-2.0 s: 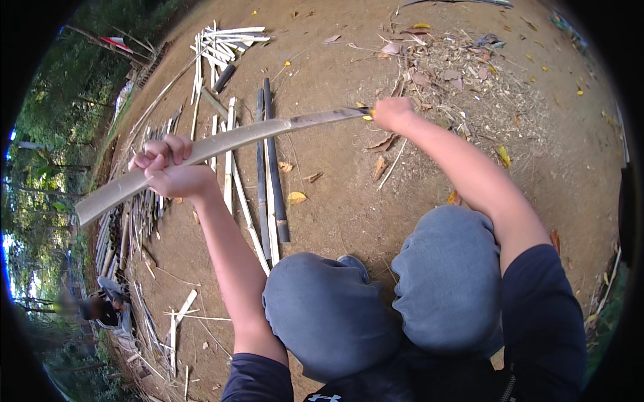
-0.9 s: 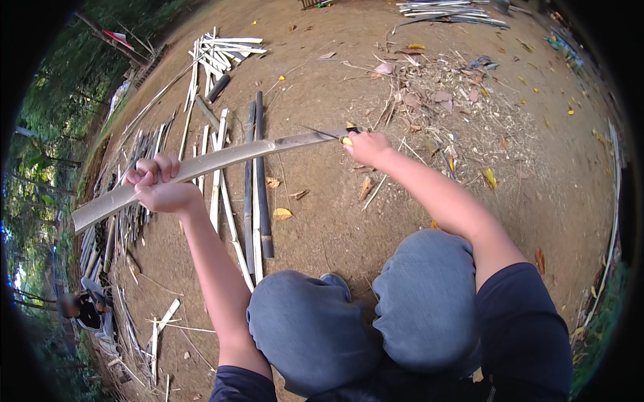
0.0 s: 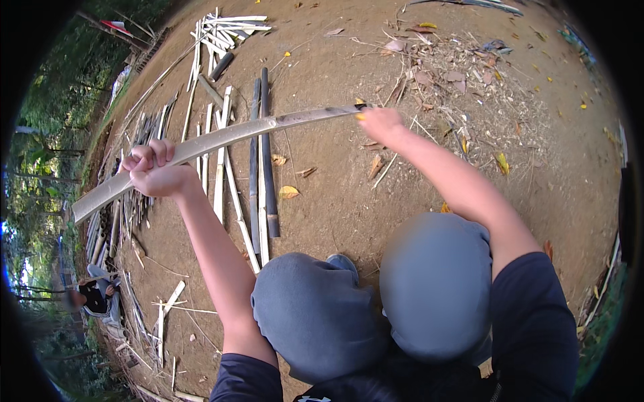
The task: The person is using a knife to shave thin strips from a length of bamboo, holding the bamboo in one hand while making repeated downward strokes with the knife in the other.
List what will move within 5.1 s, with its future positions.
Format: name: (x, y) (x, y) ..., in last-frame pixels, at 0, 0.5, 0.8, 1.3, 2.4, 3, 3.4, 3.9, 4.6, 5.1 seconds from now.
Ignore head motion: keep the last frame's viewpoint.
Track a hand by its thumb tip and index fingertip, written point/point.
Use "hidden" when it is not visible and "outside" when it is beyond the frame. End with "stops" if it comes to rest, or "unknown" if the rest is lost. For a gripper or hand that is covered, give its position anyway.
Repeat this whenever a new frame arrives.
yellow-handled knife: (355, 115) (339, 116) (358, 110) (369, 117) (368, 116) (364, 133) (344, 130) (340, 135) (367, 125) (346, 132)
right hand: (353, 127)/(361, 125) (354, 124)/(359, 120) (367, 114)/(374, 109) (366, 126)/(374, 123) (379, 121)/(382, 120) (361, 139)/(371, 139) (342, 141)/(353, 143) (342, 143)/(352, 144) (363, 136)/(371, 136) (359, 138)/(367, 137)

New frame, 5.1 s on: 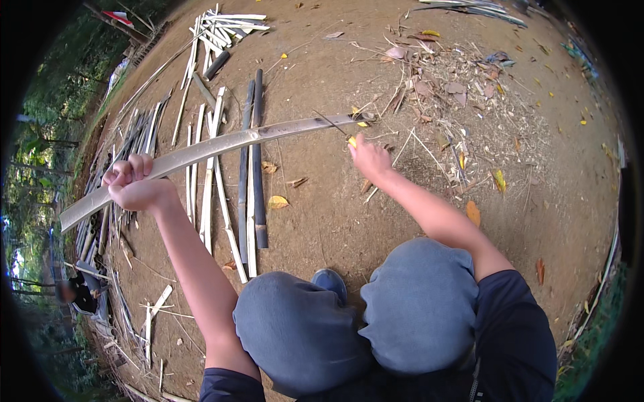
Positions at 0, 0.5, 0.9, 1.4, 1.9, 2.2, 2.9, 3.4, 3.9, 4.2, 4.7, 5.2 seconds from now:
long split bamboo slat: (214, 147) (216, 143) (223, 134) (217, 138) (216, 139) (216, 141) (202, 131) (203, 157) (207, 156) (184, 173) (188, 162) (192, 158)
yellow-handled knife: (348, 138) (361, 140) (383, 140) (366, 128) (371, 123) (373, 129) (325, 122) (339, 124) (346, 137) (336, 145) (349, 131) (347, 147)
left hand: (126, 168)/(120, 176) (123, 169)/(118, 174) (121, 163)/(117, 170) (118, 164)/(113, 171) (117, 166)/(113, 174) (118, 171)/(115, 178) (123, 147)/(109, 148) (139, 176)/(118, 173) (141, 164)/(123, 174) (143, 166)/(123, 176) (143, 162)/(123, 167) (138, 162)/(120, 167)
right hand: (361, 145)/(369, 145) (371, 147)/(380, 148) (380, 149)/(388, 151) (372, 136)/(376, 138) (376, 135)/(380, 138) (372, 135)/(380, 139) (340, 133)/(353, 127) (356, 137)/(371, 137) (357, 149)/(372, 145) (346, 156)/(362, 153) (352, 142)/(368, 145) (348, 160)/(366, 164)

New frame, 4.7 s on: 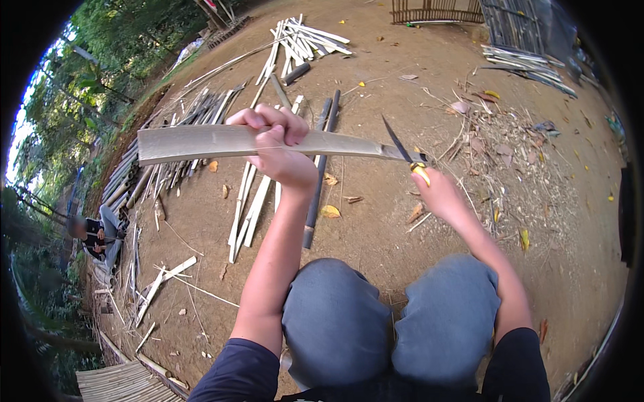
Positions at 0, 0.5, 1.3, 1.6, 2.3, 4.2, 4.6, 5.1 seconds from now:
long split bamboo slat: (318, 143) (319, 142) (327, 142) (325, 143) (325, 151) (332, 154) stops
yellow-handled knife: (414, 166) (409, 178) (400, 177) (404, 177) (492, 201) (417, 151) stops
left hand: (280, 128)/(258, 124) (274, 126)/(255, 123) (268, 122)/(250, 125) (270, 125)/(252, 125) (288, 128)/(272, 125) (300, 123)/(287, 125) unknown
right hand: (415, 175)/(425, 181) (409, 188)/(420, 196) (402, 186)/(413, 191) (408, 186)/(416, 194) (483, 199)/(486, 203) (435, 164)/(431, 153) (437, 165)/(436, 155) (438, 165)/(439, 156)

